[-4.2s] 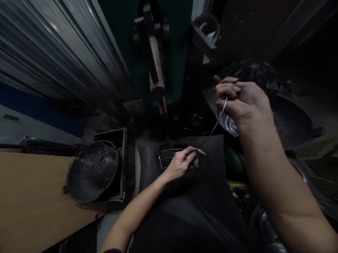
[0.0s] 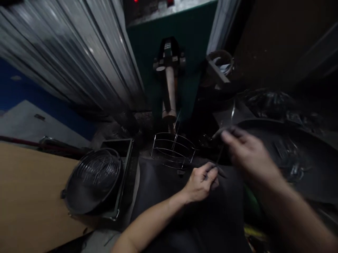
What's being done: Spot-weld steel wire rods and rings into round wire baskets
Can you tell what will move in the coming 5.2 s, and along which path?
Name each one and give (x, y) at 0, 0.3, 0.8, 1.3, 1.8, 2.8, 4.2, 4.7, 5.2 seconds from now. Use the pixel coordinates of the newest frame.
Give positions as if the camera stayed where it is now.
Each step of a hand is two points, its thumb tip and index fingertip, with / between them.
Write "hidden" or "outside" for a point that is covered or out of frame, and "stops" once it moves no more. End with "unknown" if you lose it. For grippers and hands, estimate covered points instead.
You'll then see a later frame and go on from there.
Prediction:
round wire basket: (173, 151) (172, 150) (173, 146) (173, 144) (173, 146) (182, 190) (177, 187) (180, 187) (179, 160)
curved steel wire rod: (176, 132) (172, 133) (168, 131) (167, 127) (168, 132) (179, 158) hidden hidden hidden
curved steel wire rod: (227, 134) (192, 123) (176, 131) (178, 130) hidden hidden hidden hidden hidden
left hand: (218, 169)/(224, 177) (165, 157)/(163, 138) (162, 145)/(152, 129) (159, 142)/(149, 127) (160, 141)/(151, 125) (181, 170)/(184, 162) (166, 171)/(171, 160) (171, 193)/(173, 172) (169, 160)/(162, 144)
right hand: (227, 127)/(228, 131) (186, 125)/(187, 128) (173, 119)/(179, 122) (169, 120)/(176, 122) (174, 114)/(178, 116) (182, 144)/(180, 144) (172, 172)/(176, 175) (169, 167)/(174, 167) (171, 133)/(177, 135)

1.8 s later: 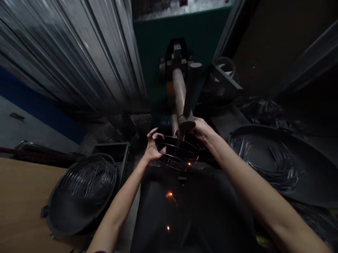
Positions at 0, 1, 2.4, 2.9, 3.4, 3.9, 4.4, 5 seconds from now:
round wire basket: (178, 153) (190, 202) (186, 199) (187, 198) (186, 169) (182, 153) stops
curved steel wire rod: (177, 138) (186, 164) hidden hidden hidden hidden hidden hidden
left hand: (167, 148)/(158, 130) (197, 182)/(196, 172) (177, 182)/(181, 169) (179, 206)/(181, 181) (178, 169)/(171, 151) (176, 158)/(166, 140) (175, 152)/(164, 132) (170, 151)/(161, 134)
right hand: (183, 119)/(186, 121) (188, 150)/(185, 150) (185, 184)/(187, 186) (181, 178)/(184, 177) (182, 140)/(187, 141) (180, 129)/(186, 131) (178, 126)/(187, 128) (187, 118)/(194, 123)

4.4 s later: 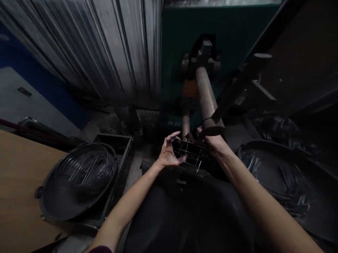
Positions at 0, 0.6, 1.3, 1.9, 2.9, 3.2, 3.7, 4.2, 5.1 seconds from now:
round wire basket: (190, 155) (193, 157) (186, 153) (188, 155) (224, 223) outside outside outside outside
left hand: (185, 156)/(177, 133) (180, 154)/(174, 135) (177, 152)/(171, 139) (177, 152)/(171, 133) (212, 205)/(208, 207) (200, 201)/(201, 204) (184, 186)/(194, 175) (188, 189)/(194, 180) (184, 166)/(189, 158)
right hand: (195, 129)/(203, 133) (206, 123)/(212, 129) (194, 131)/(203, 136) (197, 126)/(206, 129) (285, 220)/(254, 191) outside/(258, 251) (230, 203)/(223, 194) (226, 203)/(218, 190) (217, 173)/(204, 160)

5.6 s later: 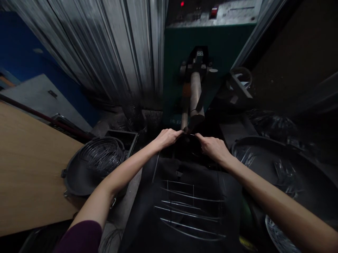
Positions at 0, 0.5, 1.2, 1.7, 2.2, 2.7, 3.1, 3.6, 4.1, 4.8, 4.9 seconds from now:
round wire basket: (190, 211) (190, 210) (188, 207) (188, 202) (189, 193) (179, 161) (179, 155) (167, 151) (164, 145) stops
small metal wire piece: hidden hidden hidden hidden hidden hidden hidden (227, 177) (192, 146) (190, 139) (190, 139)
left hand: (179, 136)/(182, 134) (179, 136)/(184, 133) (180, 134)/(178, 135) (182, 135)/(181, 135) (162, 172)/(168, 181) (163, 147)/(166, 156) (168, 144)/(168, 147) (158, 144)/(161, 145) (153, 141)/(157, 142) (153, 139)/(157, 139) (153, 139)/(157, 139)
right hand: (203, 143)/(195, 135) (202, 141)/(196, 137) (197, 138)/(197, 139) (206, 145)/(205, 151) (239, 157)/(229, 157) (295, 233)/(300, 241) (296, 237)/(295, 240) (228, 174)/(232, 173) (192, 139)/(196, 144) (190, 138)/(194, 143) (190, 138)/(194, 143)

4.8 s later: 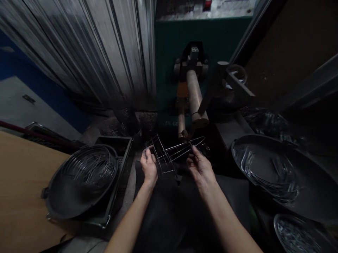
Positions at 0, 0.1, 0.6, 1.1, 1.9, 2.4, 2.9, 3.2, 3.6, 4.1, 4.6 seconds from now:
round wire basket: (160, 155) (160, 155) (159, 155) (162, 156) (156, 159) (173, 177) (171, 173) (172, 169) (170, 163) (164, 156) (160, 156)
left hand: (148, 148)/(153, 147) (148, 147)/(153, 146) (148, 144)/(152, 143) (148, 143)/(153, 142) (150, 158)/(154, 158) (148, 162)/(157, 162) (154, 163)/(162, 171) (155, 159)/(161, 166) (157, 156)/(159, 161) (151, 148)/(155, 153) (149, 145)/(155, 150)
right hand: (190, 144)/(195, 149) (190, 144)/(195, 149) (190, 142)/(196, 147) (199, 147)/(202, 152) (183, 169)/(181, 164) (193, 180)/(187, 177) (285, 224)/(292, 233) (289, 234)/(304, 243) unknown

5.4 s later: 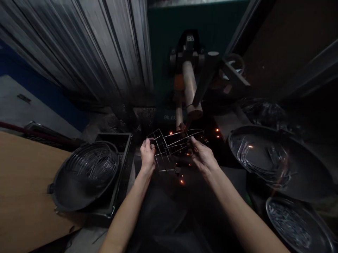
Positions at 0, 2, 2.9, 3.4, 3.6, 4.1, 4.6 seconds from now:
round wire basket: hidden hidden (82, 145) (189, 170) (188, 178) stops

